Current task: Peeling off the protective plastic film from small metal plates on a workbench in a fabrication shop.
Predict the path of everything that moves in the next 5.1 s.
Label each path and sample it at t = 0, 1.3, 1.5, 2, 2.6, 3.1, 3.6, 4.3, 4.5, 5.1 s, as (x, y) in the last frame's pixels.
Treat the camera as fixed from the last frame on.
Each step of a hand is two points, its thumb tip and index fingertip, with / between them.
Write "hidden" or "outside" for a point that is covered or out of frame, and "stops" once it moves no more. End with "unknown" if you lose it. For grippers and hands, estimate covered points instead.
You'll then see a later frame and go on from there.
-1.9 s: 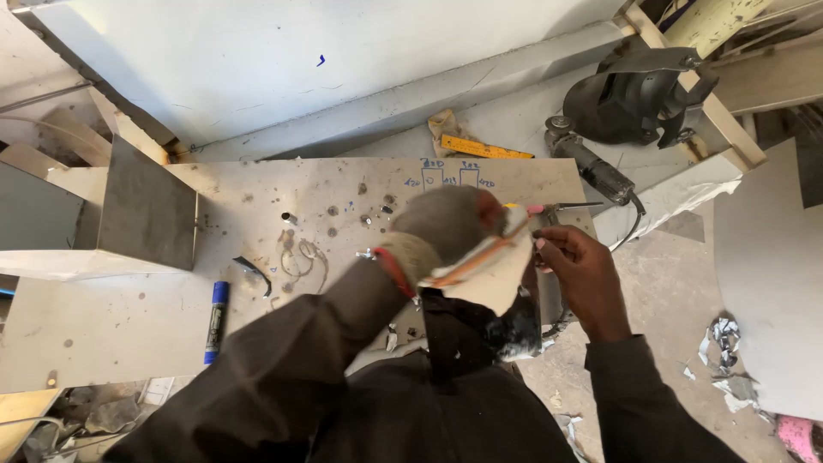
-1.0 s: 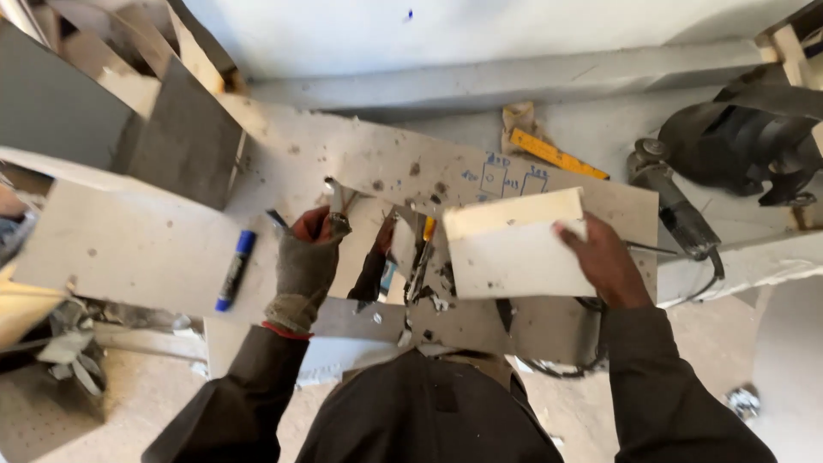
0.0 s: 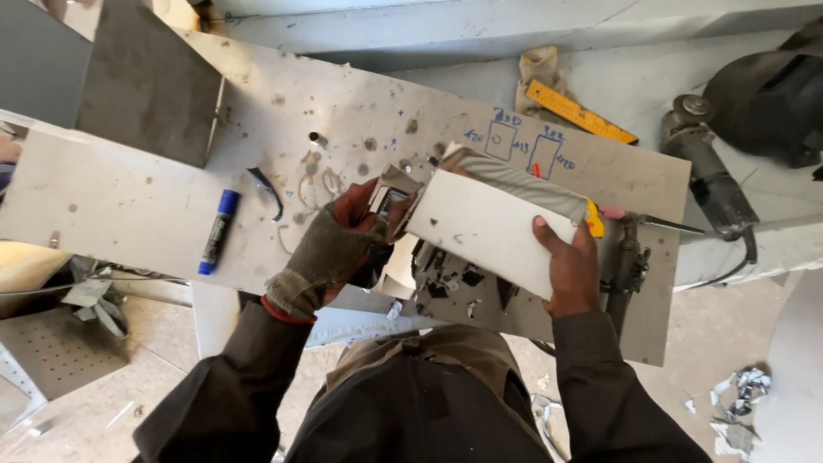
bare mirror-finish metal plate: (390, 238) (395, 228) (396, 235) (376, 196) (382, 185) (324, 214) stops
metal plate with white film: (496, 221) (494, 230) (474, 205) (530, 221) (552, 160) (509, 215) (421, 276) (436, 306) (440, 308) (451, 307)
left hand: (381, 210)/(380, 171) (378, 206)/(378, 167) (391, 204)/(399, 160) (335, 173)/(329, 143) (369, 160)/(353, 105) (409, 58)/(459, 25) (239, 140)/(435, 45) (437, 185)/(478, 157) (444, 188)/(489, 160) (461, 185)/(494, 164)
right hand: (532, 218)/(550, 207) (532, 235)/(540, 235) (515, 206)/(525, 207) (559, 216)/(585, 219) (617, 202)/(623, 173) (629, 203)/(615, 177) (573, 219)/(663, 181) (456, 219)/(464, 215) (465, 218)/(465, 213) (489, 221)/(490, 225)

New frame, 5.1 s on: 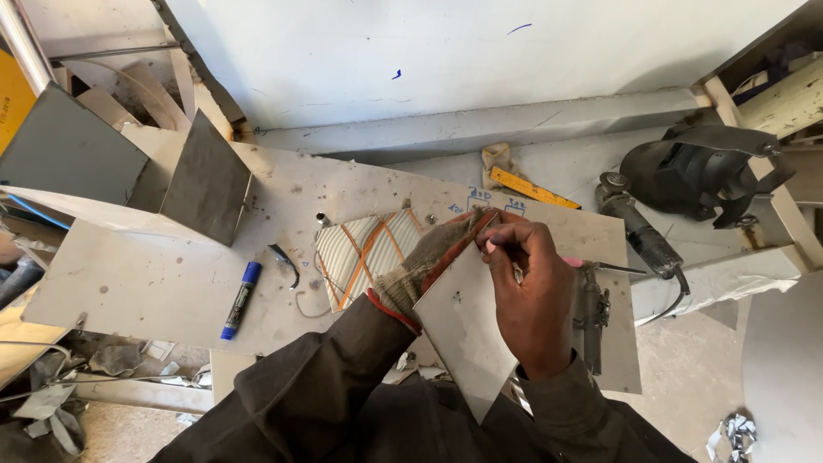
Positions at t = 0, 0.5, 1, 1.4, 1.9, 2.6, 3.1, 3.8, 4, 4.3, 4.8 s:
metal plate with white film: (472, 319) (471, 320) (480, 322) (481, 328) (485, 328) (491, 323) (499, 323) (501, 327) stops
left hand: (464, 236)/(485, 221) (459, 231)/(482, 217) (473, 225)/(494, 217) (487, 226)/(502, 214) (494, 230)/(504, 214) (521, 237)/(530, 211) (522, 223)/(543, 207) (518, 241)/(531, 213) (518, 239)/(531, 216) (537, 235)/(555, 213) (517, 238)/(528, 218)
right hand: (498, 241)/(499, 244) (499, 247)/(498, 251) (518, 245)/(514, 251) (518, 253)/(515, 261) (531, 251)/(537, 253) (527, 253)/(544, 245) (522, 252)/(527, 252) (533, 270)/(539, 261) (533, 269)/(534, 264) (537, 269)/(540, 261) (548, 268)/(546, 267)

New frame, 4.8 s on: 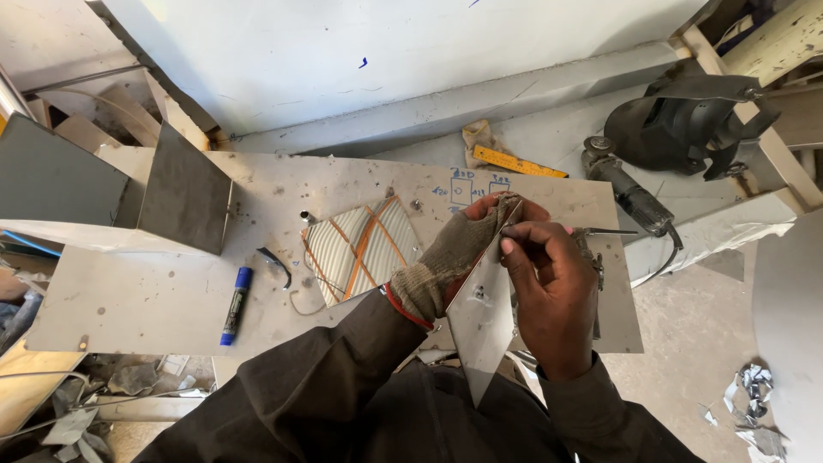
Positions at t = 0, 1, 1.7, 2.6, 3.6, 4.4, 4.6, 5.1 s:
metal plate with white film: (482, 305) (550, 279) (574, 260) (548, 243) (560, 242) (552, 240) stops
left hand: (493, 212)/(502, 191) (536, 185)/(538, 174) (543, 178)/(554, 170) (449, 178)/(455, 164) (549, 174)/(549, 154) (544, 162)/(540, 148) (536, 163)/(531, 151) (528, 164)/(538, 163)
right hand: (509, 236)/(509, 236) (600, 196)/(607, 198) (634, 188)/(633, 184) (619, 161)/(632, 152) (601, 172)/(613, 168) (611, 154)/(623, 151) (610, 159)/(610, 162) (624, 152)/(613, 160)

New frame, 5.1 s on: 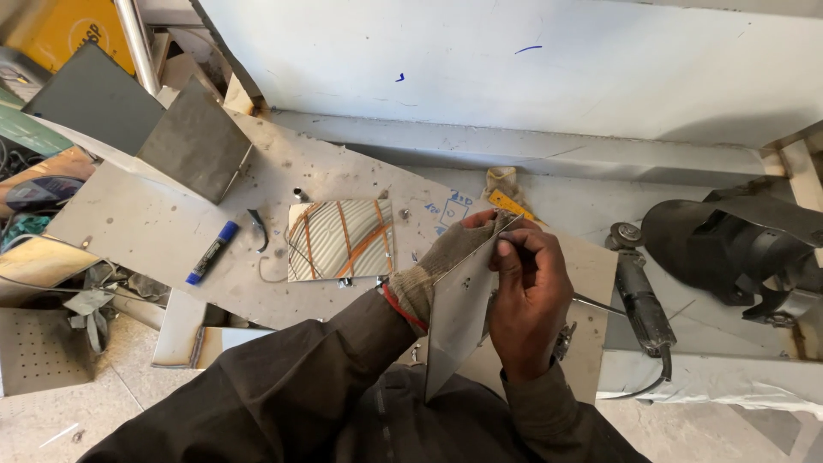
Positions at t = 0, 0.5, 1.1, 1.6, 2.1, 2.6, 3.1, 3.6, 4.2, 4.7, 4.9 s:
left hand: (496, 221)/(509, 224) (500, 222)/(505, 213) (501, 223)/(505, 210) (502, 224)/(509, 213) (513, 228)/(510, 210) (514, 226)/(519, 215) (499, 224)/(513, 214) (504, 224)/(517, 217) (485, 232)/(504, 220) (500, 229)/(520, 220) (495, 234)/(511, 221)
right hand: (515, 236)/(509, 241) (509, 239)/(505, 240) (507, 242)/(504, 242) (510, 240)/(504, 240) (503, 239)/(511, 238) (510, 240)/(513, 245) (502, 239)/(507, 240) (506, 247)/(510, 251) (508, 241)/(512, 239) (519, 247)/(538, 243) (516, 248)/(536, 248)

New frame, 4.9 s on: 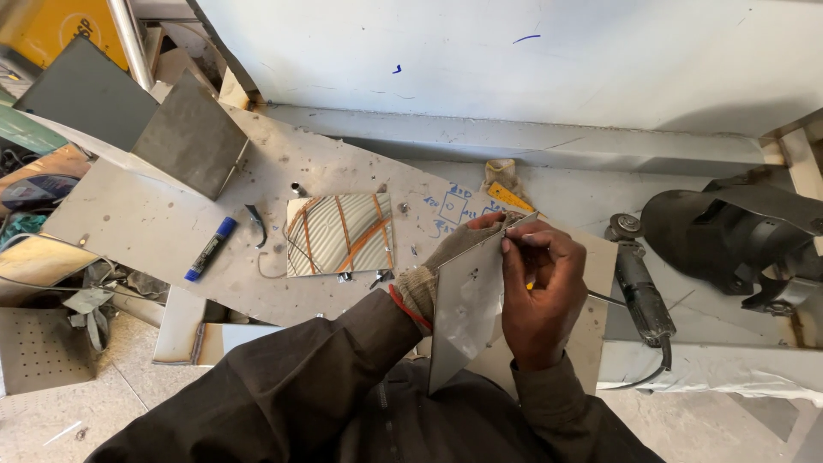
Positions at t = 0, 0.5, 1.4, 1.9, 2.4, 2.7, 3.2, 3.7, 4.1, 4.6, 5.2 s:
metal plate with white film: (468, 296) (468, 296) (467, 299) (466, 307) (452, 311) (440, 291) (428, 289) (373, 307) (348, 327) (325, 313) (309, 304)
thin strip of plastic film: hidden hidden hidden hidden hidden hidden hidden hidden hidden (378, 252) (373, 268)
left hand: (492, 225)/(507, 212) (489, 222)/(508, 212) (495, 223)/(508, 212) (506, 228)/(512, 217) (463, 290)/(473, 288) (467, 285)/(442, 273) (439, 302)/(427, 277) (385, 287)/(378, 288) (362, 306)/(362, 304) (320, 286)/(331, 286) (305, 269)/(327, 270)
right hand: (513, 237)/(532, 238) (515, 238)/(530, 250) (507, 240)/(526, 247) (502, 251)/(533, 273) (503, 245)/(521, 264) (471, 231)/(485, 225) (462, 223)/(467, 224) (416, 244)/(424, 242) (393, 260)/(401, 261) (381, 260)/(382, 260) (394, 276)/(397, 279)

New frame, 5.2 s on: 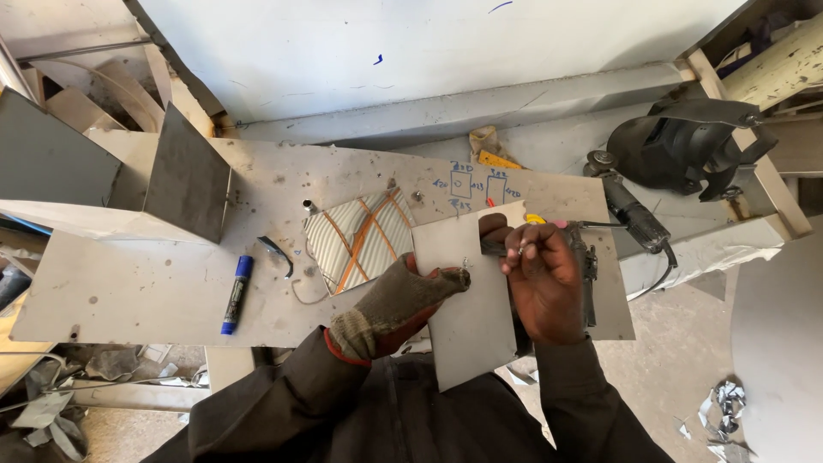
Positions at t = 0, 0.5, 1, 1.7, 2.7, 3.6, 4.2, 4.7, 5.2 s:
metal plate with white film: (471, 293) (444, 242) (380, 193) (375, 175) (342, 131) (439, 180) (441, 179) (441, 183) (446, 187)
thin strip of plastic film: (500, 244) (490, 263) (468, 227) (423, 174) hidden hidden hidden hidden hidden
left hand: (465, 260)/(464, 259) (428, 229)/(416, 218) (357, 186)/(333, 169) (357, 160)/(314, 135) (308, 132)/(276, 121) (449, 186)/(411, 169) (493, 194)/(434, 154) (491, 196)/(435, 157) (494, 201)/(444, 164)
right hand: (529, 244)/(528, 247) (522, 288)/(518, 294) (484, 243)/(484, 211) (467, 214)/(456, 219) (496, 202)/(499, 177) (460, 142)/(474, 131) (463, 148)/(478, 142) (465, 152)/(480, 153) (474, 156)/(482, 158)

